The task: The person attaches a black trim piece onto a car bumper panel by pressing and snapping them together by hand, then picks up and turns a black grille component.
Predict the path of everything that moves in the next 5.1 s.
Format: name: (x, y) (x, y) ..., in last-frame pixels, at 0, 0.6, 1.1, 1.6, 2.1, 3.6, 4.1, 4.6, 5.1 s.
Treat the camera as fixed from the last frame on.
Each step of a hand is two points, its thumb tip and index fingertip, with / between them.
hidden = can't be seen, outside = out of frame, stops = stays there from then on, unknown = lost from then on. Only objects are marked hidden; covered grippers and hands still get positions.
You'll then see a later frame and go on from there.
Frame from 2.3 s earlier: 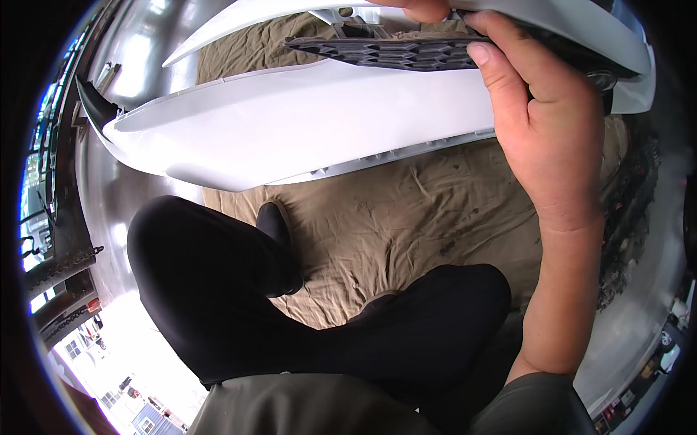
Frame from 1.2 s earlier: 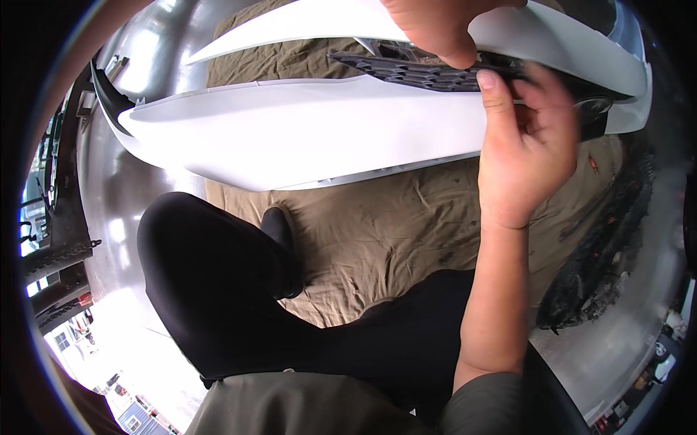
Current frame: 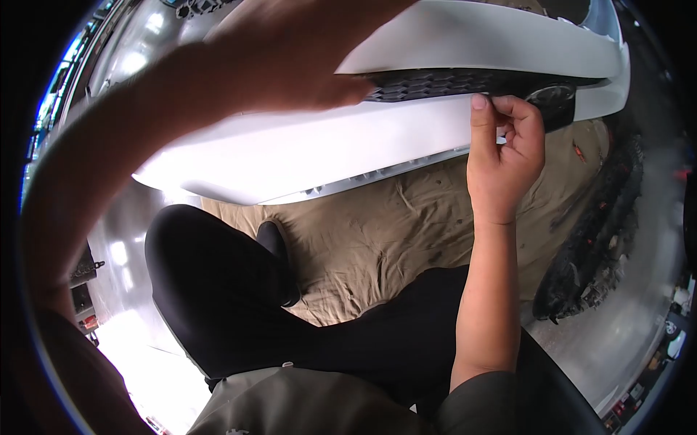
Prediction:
white car bumper cover: (419, 128) (367, 129) (353, 127) (448, 121) (448, 111) (457, 119) (469, 114) (468, 115) (468, 105)
black mesh trim with Toyota emblem: (517, 89) (513, 64) (504, 53) (552, 90) (552, 102) (553, 105) (558, 106) (555, 103) (546, 102)
left hand: (364, 63)/outside (309, 106)/(290, 108) (309, 93)/(297, 99) (329, 87)/(315, 90) (348, 93)/(315, 107) (344, 97)/(324, 104) (345, 96)/(330, 100) (357, 98)/(334, 106) (336, 105)/(322, 91)
right hand: (473, 100)/(488, 104) (358, 78)/outside (355, 66)/(328, 5) (536, 66)/(603, 61) (541, 140)/(513, 129) (569, 139)/(558, 107) (601, 114)/(576, 89) (603, 103)/(574, 103) (594, 114)/(565, 95)

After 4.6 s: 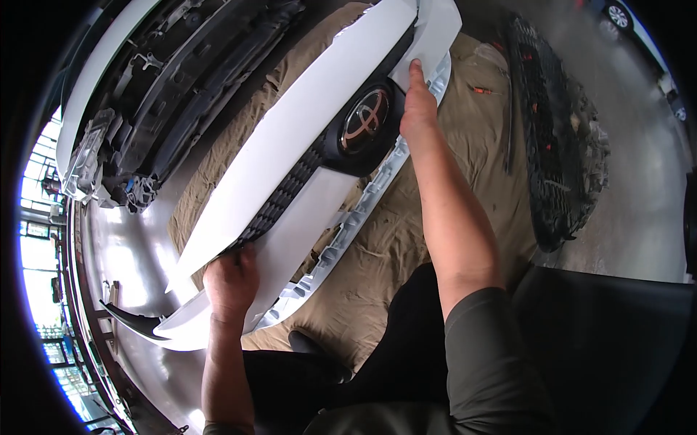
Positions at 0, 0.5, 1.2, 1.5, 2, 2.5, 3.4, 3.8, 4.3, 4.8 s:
white car bumper cover: (327, 187) (326, 177) (319, 63) (376, 46) (386, 38) (380, 45) (362, 70) (370, 93) (366, 87) (361, 91)
black mesh trim with Toyota emblem: (362, 124) (360, 128) (362, 97) (386, 90) (398, 65) (396, 73) (370, 116) (383, 142) (377, 134) (376, 141)
left hand: (249, 245)/(246, 254) (244, 256)/(236, 249) (233, 43)/(269, 51) (353, 24)/(374, 39) (383, 15)/(392, 30) (379, 22)/(388, 33) (350, 46)/(374, 65) (370, 47)/(390, 68) (371, 52)/(388, 74) (368, 55)/(386, 76)
right hand: (416, 61)/(409, 80) (426, 71)/(401, 80) (424, 18)/(408, 38) (426, 20)/(414, 38) (425, 25)/(416, 30) (422, 30)/(405, 28) (396, 36)/(385, 45) (436, 99)/(425, 103) (425, 93)/(400, 98) (420, 99)/(399, 105)

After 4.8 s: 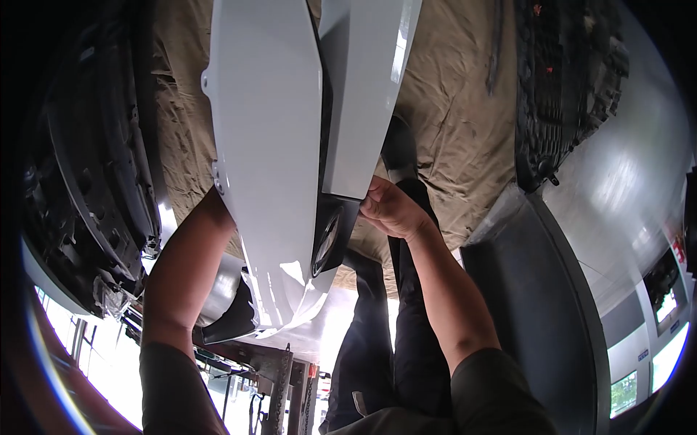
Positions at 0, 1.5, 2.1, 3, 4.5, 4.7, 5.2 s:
white car bumper cover: (283, 174) (294, 197) (341, 250) (337, 288) (290, 238) (278, 233) (278, 220)
black mesh trim with Toyota emblem: (332, 231) (340, 230) (350, 231) (364, 232) (336, 216) (328, 212) (325, 216)
left hand: (256, 131)/(301, 139) (220, 166)/(266, 164) (287, 278)/(300, 258) (291, 277)/(309, 283) (281, 271)/(296, 262) (286, 266)/(299, 257) (284, 261)/(297, 251)
right hand: (363, 203)/(337, 182) (351, 219)/(325, 205) (331, 248)/(325, 232) (320, 236)/(316, 244) (302, 307)/(328, 249) stops

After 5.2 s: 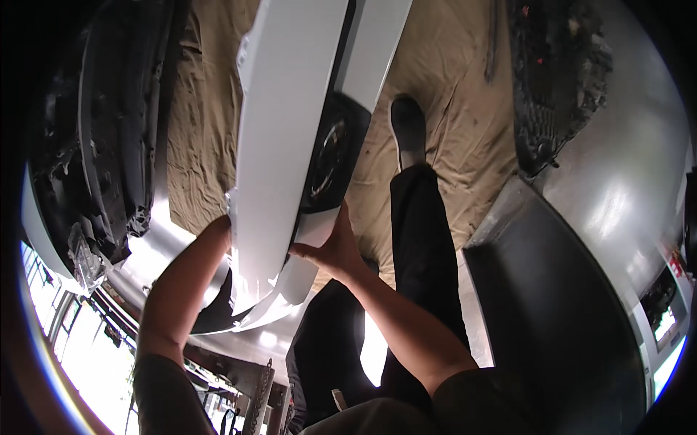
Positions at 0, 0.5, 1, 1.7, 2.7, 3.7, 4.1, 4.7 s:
white car bumper cover: (281, 147) (326, 98) outside stops
black mesh trim with Toyota emblem: (330, 154) (352, 162) (346, 158) (337, 151) stops
large black honeycomb grille: (553, 71) (553, 71) (553, 71) (553, 71) (553, 71) (573, 23) (589, 21) outside
left hand: (278, 198)/(293, 196) (231, 188)/(249, 192) (285, 310)/(275, 287) (354, 323)/(356, 316) (521, 238)/(516, 239) (626, 129)/(617, 92) (644, 120)/(632, 81) (624, 75)/(611, 49)
right hand: (292, 249)/(328, 188) (323, 226)/(331, 209) (449, 266)/(445, 227) (539, 197)/(533, 197) (583, 131)/(581, 142) (600, 125)/(592, 124) (617, 123)/(612, 128) unknown

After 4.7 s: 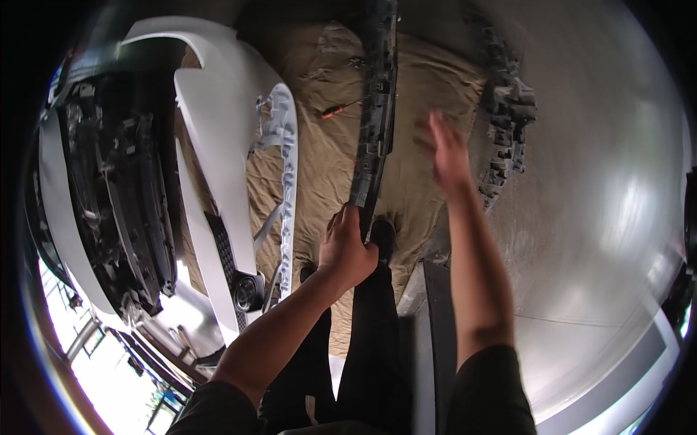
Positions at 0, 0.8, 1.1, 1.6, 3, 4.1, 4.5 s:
large black honeycomb grille: (376, 114) (389, 157) (367, 200) (328, 246) (290, 239) (328, 236) (385, 229)
left hand: (366, 240)/(357, 215) (322, 313)/(315, 299) (305, 350)/(300, 342) (289, 368)/(283, 361) (285, 353)/(281, 349) (307, 364)/(302, 355) (314, 354)/(311, 344)
right hand: (436, 114)/(428, 110) (347, 157)/(360, 145) (319, 265)/(332, 249) (288, 308)/(292, 295) (285, 297)/(294, 281) (307, 300)/(319, 280) (345, 281)/(357, 265)

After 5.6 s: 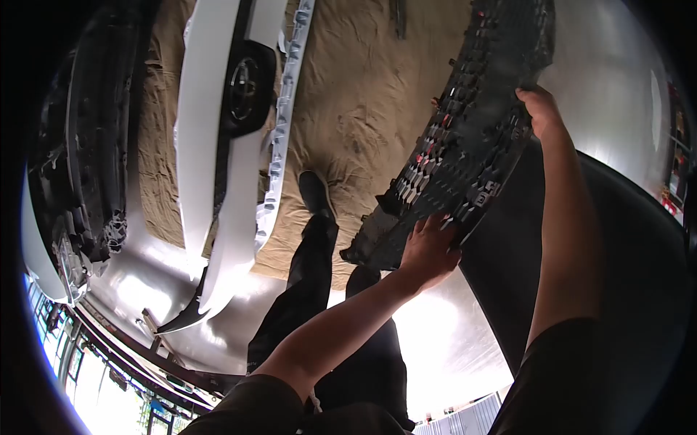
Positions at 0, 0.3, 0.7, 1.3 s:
large black honeycomb grille: (479, 120) (450, 130) (427, 134) (428, 119)
left hand: (449, 250)/(454, 233) (417, 261)/(419, 246) (391, 252)/(387, 244) (384, 247)/(374, 233)
right hand: (513, 87)/(512, 86) (466, 118)/(472, 117) (436, 126)/(445, 121) (434, 132)/(456, 127)

